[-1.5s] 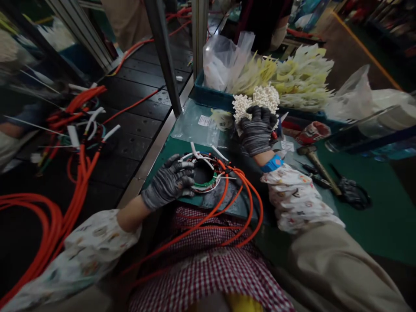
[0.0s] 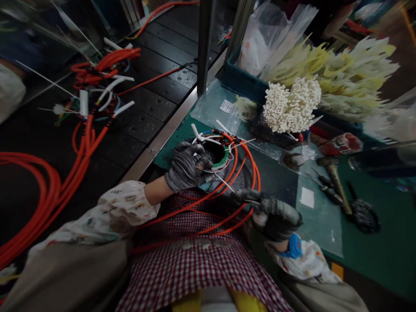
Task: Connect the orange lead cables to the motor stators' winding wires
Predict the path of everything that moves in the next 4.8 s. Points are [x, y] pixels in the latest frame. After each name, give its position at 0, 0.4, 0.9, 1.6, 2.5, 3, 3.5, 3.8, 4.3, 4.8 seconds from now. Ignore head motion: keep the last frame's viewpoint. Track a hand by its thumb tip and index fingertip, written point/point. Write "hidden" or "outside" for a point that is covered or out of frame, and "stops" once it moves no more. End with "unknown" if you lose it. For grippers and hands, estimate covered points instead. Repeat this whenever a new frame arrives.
motor stator with orange cables: [213, 155] [213, 155] [212, 155] [212, 154] [205, 154] [202, 152] [203, 153] [208, 154] [212, 171] [213, 168]
small white glue bottle: [300, 159] [300, 159] [300, 159] [300, 159] [300, 159] [300, 160] [303, 161] [226, 187] [224, 199] [236, 195]
white zip tie: [223, 181] [222, 180] [221, 158] hidden hidden hidden hidden [205, 178] [213, 207] [214, 206]
left hand: [212, 175]/[208, 165] [212, 174]/[207, 164] [211, 171]/[204, 163] [212, 171]/[208, 162] [208, 167]/[206, 164] unknown
right hand: [240, 204]/[245, 214] [236, 202]/[235, 209] [216, 166]/[216, 161] [218, 163]/[218, 160] [205, 152]/[205, 157] [297, 162]/[301, 162] [293, 157]/[294, 157] [221, 189]/[223, 179] [215, 198]/[217, 190] [226, 193]/[224, 189]

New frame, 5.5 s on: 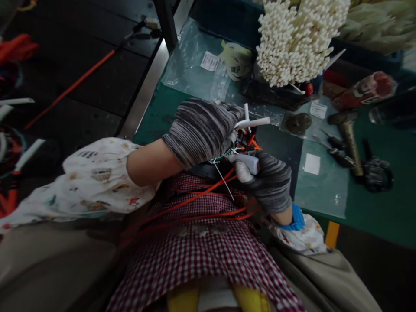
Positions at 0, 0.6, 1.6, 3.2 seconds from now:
motor stator with orange cables: [222, 143] [224, 138] [213, 139] [197, 122]
small white glue bottle: [247, 162] [255, 153] [307, 118] [295, 128]
white zip tie: [224, 182] [231, 177] [236, 164] [178, 154]
left hand: [235, 134]/[236, 122] [240, 126]/[239, 121] [225, 152]/[216, 110] [176, 114]/[181, 93]
right hand: [234, 160]/[234, 162] [241, 150]/[246, 153] [312, 122]/[337, 101] [230, 158]/[225, 152]

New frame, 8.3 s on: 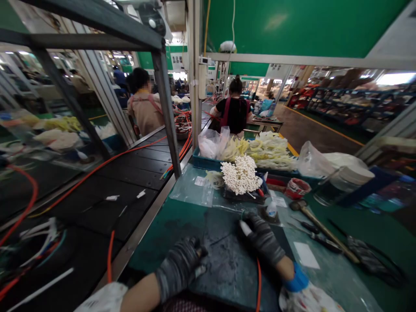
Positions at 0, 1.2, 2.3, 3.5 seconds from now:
curved green circuit board with orange lead: hidden [237, 217] [237, 215] [247, 211]
right hand: [240, 222]/[240, 218] [233, 228]/[233, 214] [237, 227]/[234, 214] [246, 221]/[243, 210]

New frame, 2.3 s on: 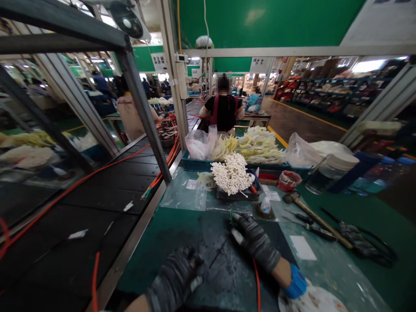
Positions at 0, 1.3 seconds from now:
curved green circuit board with orange lead: [232, 216] [242, 210]
right hand: [233, 228]/[229, 215] [242, 221]/[238, 209]

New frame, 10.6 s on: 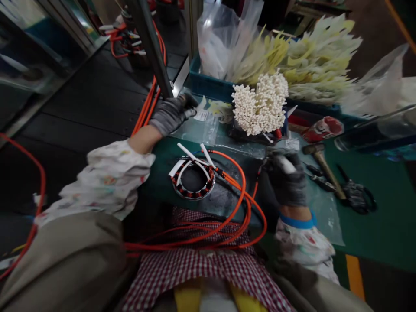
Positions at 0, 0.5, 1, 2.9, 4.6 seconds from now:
motor stator with orange cables: [194, 178] [197, 179] [195, 178] [206, 193] [208, 194]
curved green circuit board with orange lead: [268, 159] [227, 186] [182, 187] [197, 220] [206, 211]
right hand: [276, 157]/[274, 155] [230, 194]/[225, 185] [186, 190]/[186, 182] [213, 204]/[223, 172] [316, 187]/[310, 180]

